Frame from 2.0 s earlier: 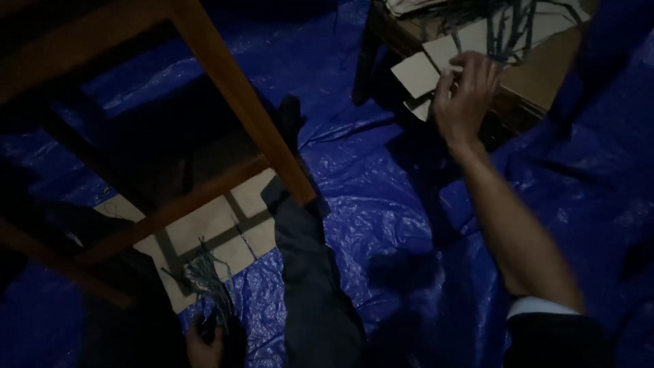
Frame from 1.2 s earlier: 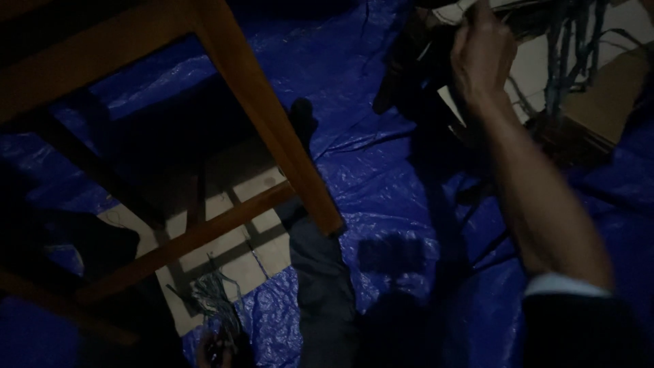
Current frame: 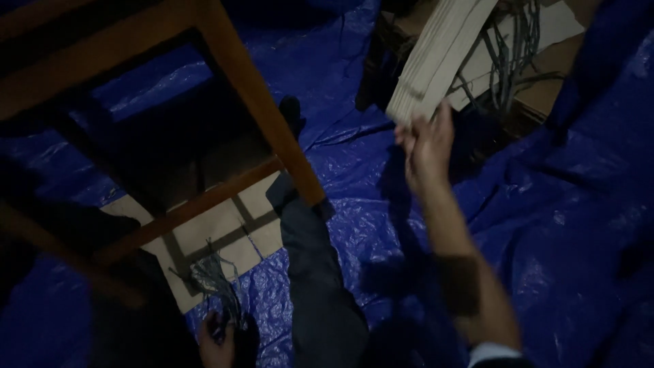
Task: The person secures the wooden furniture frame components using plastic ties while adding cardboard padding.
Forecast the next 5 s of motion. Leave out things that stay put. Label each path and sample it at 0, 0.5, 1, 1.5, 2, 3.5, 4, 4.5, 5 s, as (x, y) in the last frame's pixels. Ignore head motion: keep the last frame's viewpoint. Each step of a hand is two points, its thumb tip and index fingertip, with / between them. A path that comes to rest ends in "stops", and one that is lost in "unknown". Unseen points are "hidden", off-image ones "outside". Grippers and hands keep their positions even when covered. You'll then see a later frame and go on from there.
cardboard strip with small tab: (446, 43) (372, 179) (347, 195) (294, 213) (264, 231) (191, 202) (200, 197) stops
plain corrugated cardboard strip: (450, 53) (381, 191) (361, 207) (389, 222) (384, 271) outside stops
left hand: (231, 322)/(213, 310) (312, 295)/(299, 264) (316, 304)/(310, 267) (254, 288)/(261, 276) (220, 305)/(227, 293) (114, 257)/(78, 242) (139, 242)/(125, 226) (160, 225)/(149, 214) (166, 222)/(152, 209)
right hand: (417, 113)/(432, 88) (353, 297)/(356, 274) (338, 311)/(338, 289) (391, 299)/(395, 292) (395, 292)/(388, 297) (242, 177)/(244, 179) (250, 174)/(257, 181) (246, 188)/(249, 201) (229, 185)/(225, 173)

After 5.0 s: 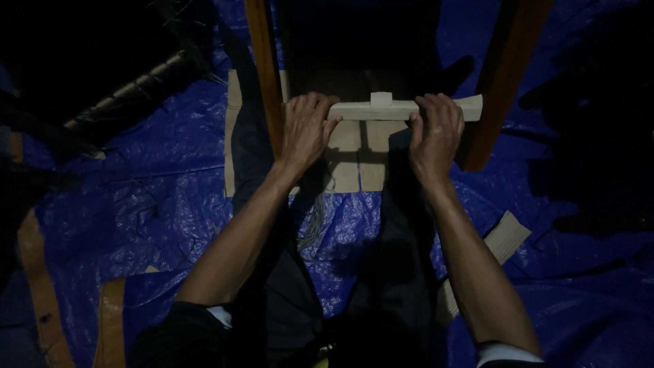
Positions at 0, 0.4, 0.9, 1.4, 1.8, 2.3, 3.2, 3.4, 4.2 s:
left hand: (340, 116)/(336, 99) (339, 117)/(335, 104) (342, 118)/(337, 102) (347, 115)/(340, 101) (348, 114)/(342, 101) (349, 115)/(341, 101) (352, 113)/(344, 98) (351, 113)/(344, 98) (347, 115)/(353, 101)
right hand: (415, 112)/(417, 99) (419, 102)/(438, 83) (422, 107)/(430, 100) (426, 109)/(432, 98) (428, 108)/(429, 98) (428, 109)/(430, 98) (421, 250)/(422, 249) (411, 227)/(411, 227) (358, 125)/(359, 128)

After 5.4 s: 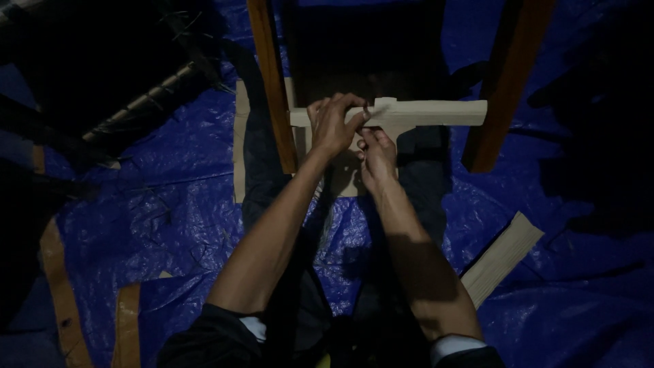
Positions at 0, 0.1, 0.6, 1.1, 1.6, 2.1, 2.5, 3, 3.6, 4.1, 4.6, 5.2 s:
left hand: (367, 114)/(361, 103) (367, 113)/(362, 104) (362, 113)/(362, 107) (363, 113)/(363, 108) (365, 111)/(358, 106) (361, 112)/(361, 109) (362, 113)/(357, 108) (359, 108)/(355, 107) (354, 97)/(351, 95) (349, 97)/(346, 98) (353, 117)/(345, 107) (356, 118)/(351, 114)
right hand: (367, 129)/(362, 127) (365, 132)/(359, 129) (359, 143)/(355, 143) (374, 127)/(372, 121) (363, 130)/(365, 126) (375, 114)/(377, 112) (367, 89)/(370, 92) (363, 107)/(361, 99) (359, 104)/(357, 99) (356, 107)/(357, 105) (362, 99)/(359, 105) (359, 114)/(359, 115)

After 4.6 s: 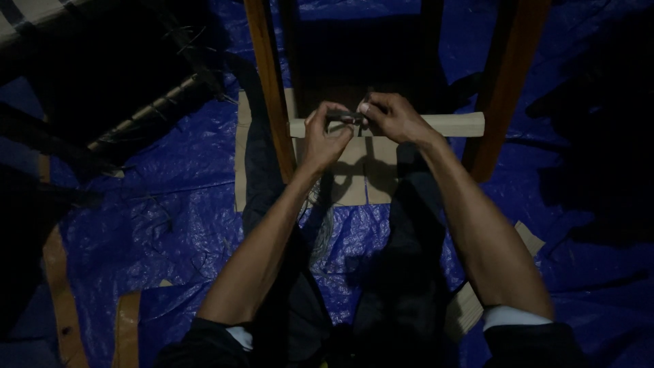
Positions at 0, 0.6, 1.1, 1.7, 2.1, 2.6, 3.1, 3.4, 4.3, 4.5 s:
left hand: (352, 123)/(345, 114) (355, 124)/(351, 120) (346, 118)/(347, 114) (354, 121)/(348, 124) (354, 136)/(347, 138) (355, 144)/(348, 142) (357, 138)/(349, 138) (357, 120)/(352, 120) (360, 114)/(358, 115) (360, 116)/(358, 113)
right hand: (361, 106)/(358, 112) (359, 120)/(359, 121) (357, 117)/(360, 114) (361, 112)/(364, 108) (369, 98)/(371, 99) (373, 90)/(378, 85) (361, 137)/(361, 128) (360, 133)/(361, 129) (365, 142)/(363, 136) (364, 133)/(366, 126)

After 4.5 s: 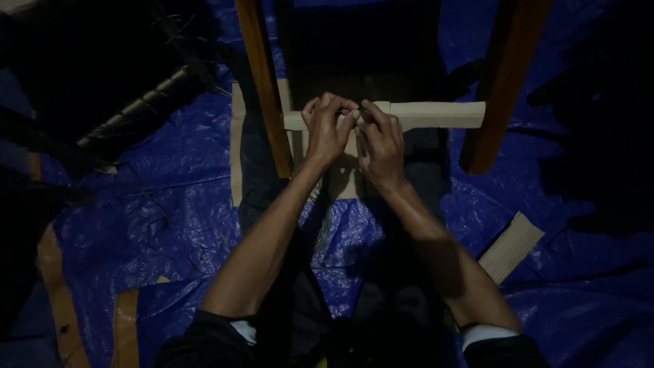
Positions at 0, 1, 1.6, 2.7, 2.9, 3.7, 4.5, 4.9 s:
left hand: (357, 111)/(355, 108) (354, 113)/(352, 110) (351, 112)/(350, 110) (351, 112)/(351, 111) (350, 112)/(349, 110) (349, 112)/(347, 113) (343, 114)/(344, 111) (346, 118)/(345, 104)
right hand: (361, 129)/(363, 121) (364, 106)/(374, 104) (355, 116)/(359, 115) (361, 116)/(359, 115) (359, 116)/(357, 118) (356, 118)/(358, 119) (364, 131)/(368, 130) (367, 138)/(370, 134)

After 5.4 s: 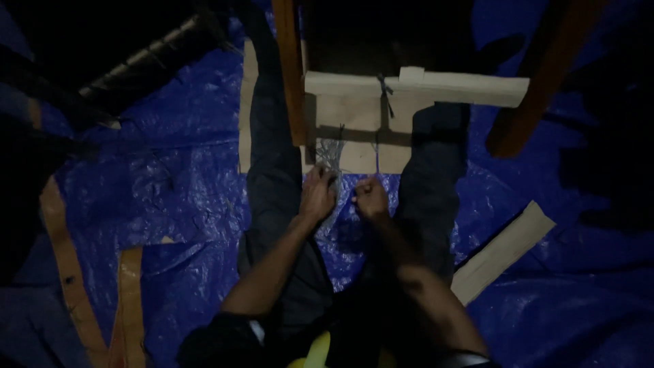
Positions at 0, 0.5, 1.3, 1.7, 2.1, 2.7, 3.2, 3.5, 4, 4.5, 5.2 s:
cardboard strip with small tab: (412, 87) (412, 87) (412, 87) (404, 99) stops
gray plastic tie: hidden hidden (366, 121) (364, 90) (355, 88) (350, 72) (344, 83) (357, 83) (349, 80) (353, 101) (355, 96)
left hand: (327, 188)/(330, 172) (323, 193)/(319, 182) (330, 129)/(335, 112) (355, 98)/(354, 88) (366, 84)/(355, 85) (349, 81)/(350, 80) (351, 82)/(351, 82) (353, 85)/(352, 82) (350, 87)/(348, 82) (347, 78)/(344, 81) (347, 78)/(345, 78)
right hand: (370, 201)/(364, 204) (366, 218)/(354, 221) (355, 125)/(353, 130) (362, 107)/(358, 103) (360, 104)/(354, 106) (352, 116)/(346, 113) (364, 88)/(355, 96) (368, 54)/(359, 68) (359, 40)/(353, 53) (379, 117)/(370, 116) (351, 108)/(345, 111)

